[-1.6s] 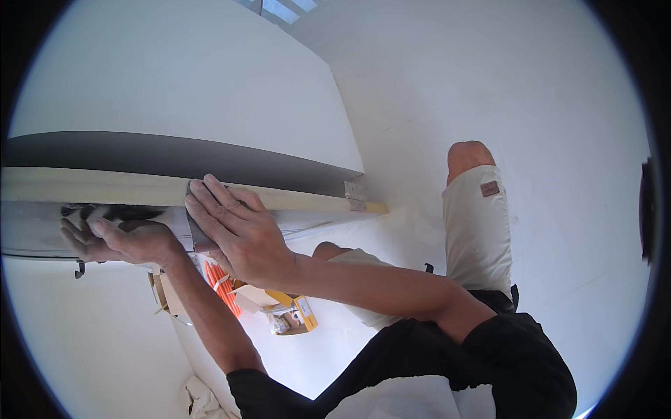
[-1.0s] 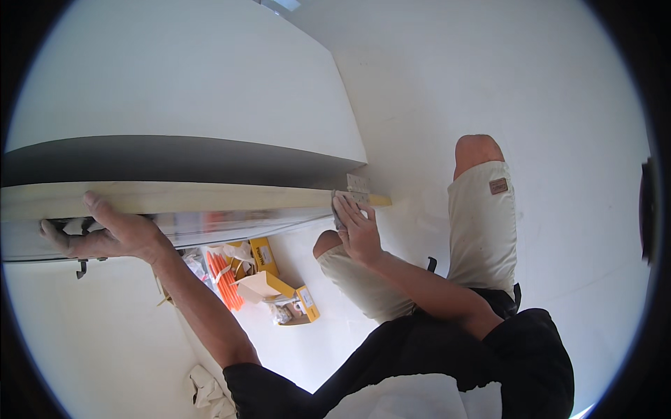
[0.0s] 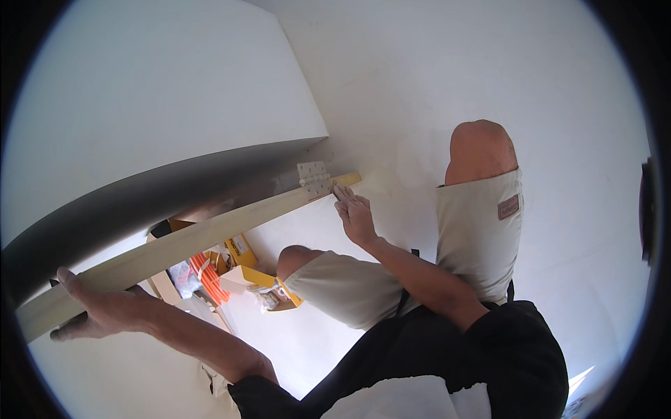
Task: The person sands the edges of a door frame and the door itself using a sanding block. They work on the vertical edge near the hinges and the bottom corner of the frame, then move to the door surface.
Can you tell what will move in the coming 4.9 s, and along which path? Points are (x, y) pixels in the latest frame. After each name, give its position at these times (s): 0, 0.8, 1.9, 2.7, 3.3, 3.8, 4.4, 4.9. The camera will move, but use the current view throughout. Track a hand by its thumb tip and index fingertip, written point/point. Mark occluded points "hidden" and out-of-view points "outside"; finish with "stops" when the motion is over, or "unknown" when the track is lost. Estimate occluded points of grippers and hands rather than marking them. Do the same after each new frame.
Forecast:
dark door with cream edge and hinge: (191, 240) (211, 241) (210, 233) stops
left hand: (67, 265)/(63, 331) (62, 278)/(55, 331) (77, 263)/(48, 307) (77, 262)/(51, 309) (78, 259)/(51, 305) (81, 254)/(51, 301) (78, 260)/(51, 303) (77, 259)/(50, 304)

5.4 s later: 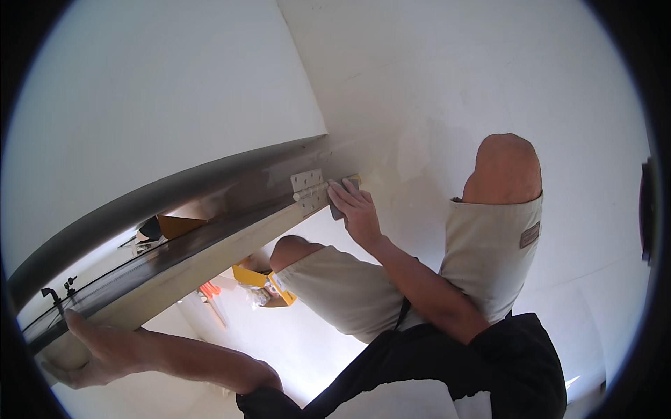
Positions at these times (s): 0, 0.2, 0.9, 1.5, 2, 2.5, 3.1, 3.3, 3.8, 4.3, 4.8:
right hand: (346, 207)/(331, 186) (342, 212)/(331, 189) (343, 212)/(337, 188) (342, 212)/(335, 188) (341, 208)/(336, 186) (348, 204)/(344, 181) (343, 217)/(335, 194) (343, 220)/(334, 199) (346, 212)/(334, 192) (345, 203)/(332, 183) (340, 219)/(331, 197)

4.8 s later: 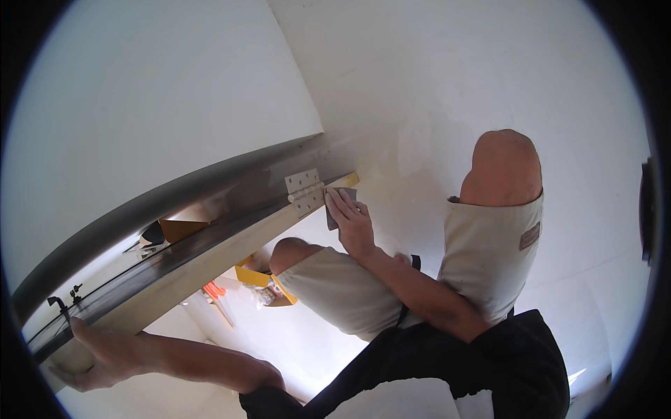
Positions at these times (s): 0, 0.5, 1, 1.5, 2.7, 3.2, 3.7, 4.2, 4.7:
gray folded sandpaper: (339, 206) (338, 209) (338, 192) (355, 195) (341, 206) (339, 206) (341, 208) (338, 194) (339, 192)
right hand: (340, 217)/(330, 196) (342, 218)/(331, 195) (338, 205)/(328, 181) (361, 209)/(355, 184) (344, 217)/(332, 200) (344, 219)/(331, 199) (344, 223)/(331, 202) (342, 209)/(328, 190) (342, 204)/(329, 184)

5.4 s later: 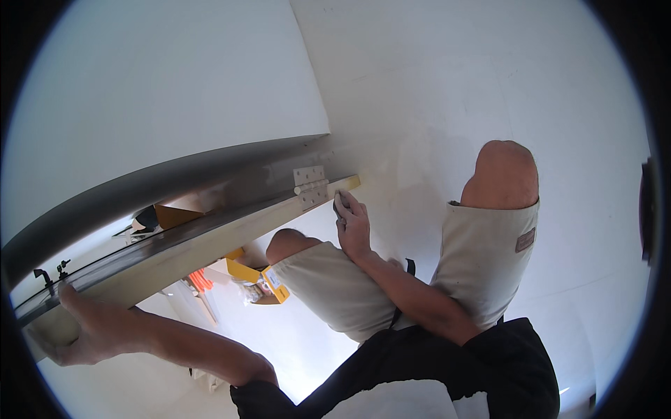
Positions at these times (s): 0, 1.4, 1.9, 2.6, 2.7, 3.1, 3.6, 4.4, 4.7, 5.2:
gray folded sandpaper: (341, 204) (350, 196) (352, 195) (354, 191) (354, 190) (341, 201) (349, 211) (348, 200) (330, 199) (328, 199)
dark door with cream edge and hinge: (194, 247) (201, 250) (200, 249) (200, 249) (200, 248) (188, 246) (182, 256) (196, 245) (191, 246) (190, 248)
left hand: (62, 280)/(42, 319) (56, 290)/(41, 333) (58, 288)/(41, 331) (55, 290)/(41, 330) (56, 288)/(40, 329) (63, 277)/(41, 317) stops
right hand: (343, 219)/(335, 196) (353, 203)/(349, 181) (353, 204)/(353, 183) (356, 204)/(355, 182) (355, 203)/(357, 179) (341, 212)/(338, 183) (349, 225)/(342, 199) (346, 211)/(346, 203) (331, 207)/(328, 198) (327, 205)/(327, 194)

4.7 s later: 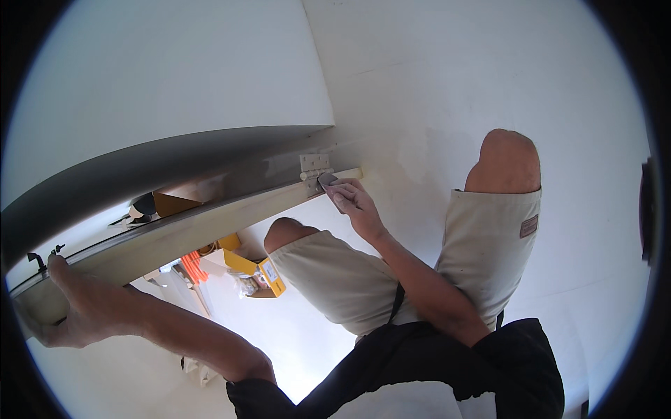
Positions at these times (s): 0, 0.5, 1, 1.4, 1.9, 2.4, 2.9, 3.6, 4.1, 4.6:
gray folded sandpaper: (331, 190) (330, 190) (333, 197) (329, 195) (328, 191) (346, 193) (342, 196) (333, 199) (331, 200) (343, 195)
right hand: (333, 197)/(330, 189) (328, 195)/(328, 184) (326, 202)/(327, 193) (319, 200)/(321, 193) (323, 194)/(325, 193) (338, 194)/(340, 188) (333, 199)/(334, 193) (327, 202)/(326, 196) (326, 201)/(324, 196) (335, 195)/(333, 192)

